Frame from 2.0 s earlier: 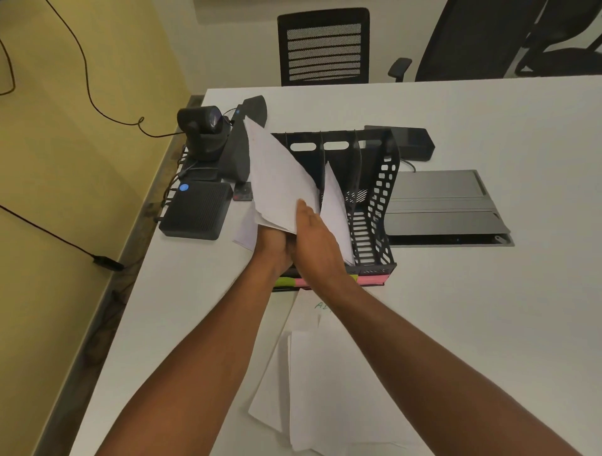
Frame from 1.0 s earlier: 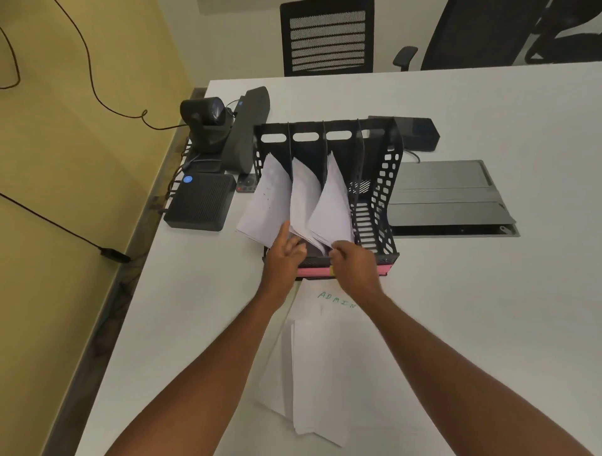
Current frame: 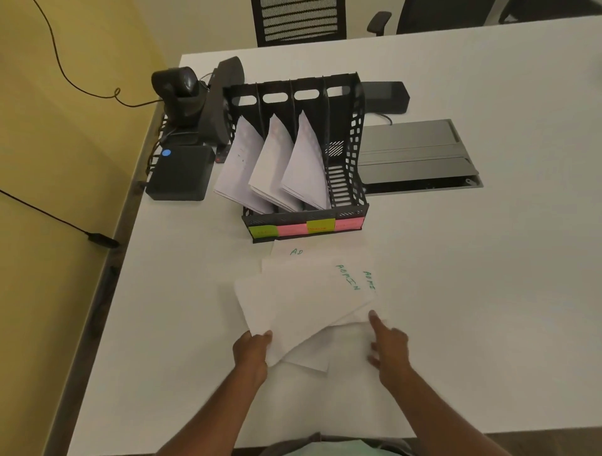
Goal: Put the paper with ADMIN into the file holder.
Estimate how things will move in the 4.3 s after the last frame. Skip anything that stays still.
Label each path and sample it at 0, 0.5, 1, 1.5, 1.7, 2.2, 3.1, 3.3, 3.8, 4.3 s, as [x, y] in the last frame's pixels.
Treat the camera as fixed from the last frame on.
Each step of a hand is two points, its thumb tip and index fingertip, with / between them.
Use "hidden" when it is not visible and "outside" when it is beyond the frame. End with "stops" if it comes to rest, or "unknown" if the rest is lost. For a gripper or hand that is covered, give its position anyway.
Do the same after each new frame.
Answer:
ADMIN paper stack: [310, 301] [335, 308] [310, 305] [312, 306] [300, 244] [308, 256] [302, 314] [298, 313] [309, 289] [297, 301]
left hand: [272, 336]/[267, 333] [284, 328]/[275, 333] [282, 317]/[269, 304] [287, 309]/[284, 298] [278, 267]/[270, 251] [286, 287]/[272, 265] [284, 306]/[286, 297] [270, 309]/[265, 278] [286, 290]/[298, 293] [286, 295]/[287, 297]
right hand: [370, 313]/[380, 328] [374, 314]/[375, 313] [344, 300]/[349, 299] [338, 300]/[338, 295] [340, 267]/[342, 253] [340, 269]/[344, 260] [313, 310]/[309, 302] [338, 302]/[331, 292] [292, 305]/[299, 294] [317, 297]/[314, 286]

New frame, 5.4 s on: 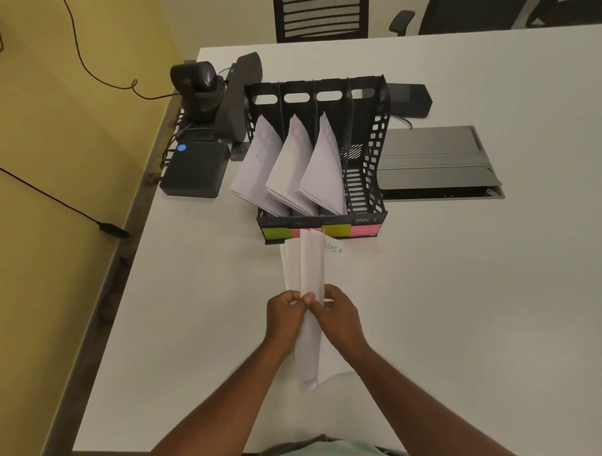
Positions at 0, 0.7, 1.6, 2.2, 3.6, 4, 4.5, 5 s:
ADMIN paper stack: [315, 293] [318, 307] [322, 309] [326, 305] [308, 285] [377, 184] [365, 124] [365, 149]
left hand: [310, 293]/[312, 302] [279, 290]/[277, 297] [289, 296]/[291, 305] [297, 299]/[303, 296] [289, 304]/[282, 285] [369, 153]/[350, 143] [369, 132]/[377, 141] [365, 157]/[376, 155]
right hand: [307, 294]/[319, 287] [367, 285]/[365, 282] [371, 278]/[363, 287] [294, 315]/[294, 321] [340, 298]/[340, 281] [416, 236]/[402, 210] [382, 166]/[382, 155] [368, 191]/[364, 193]

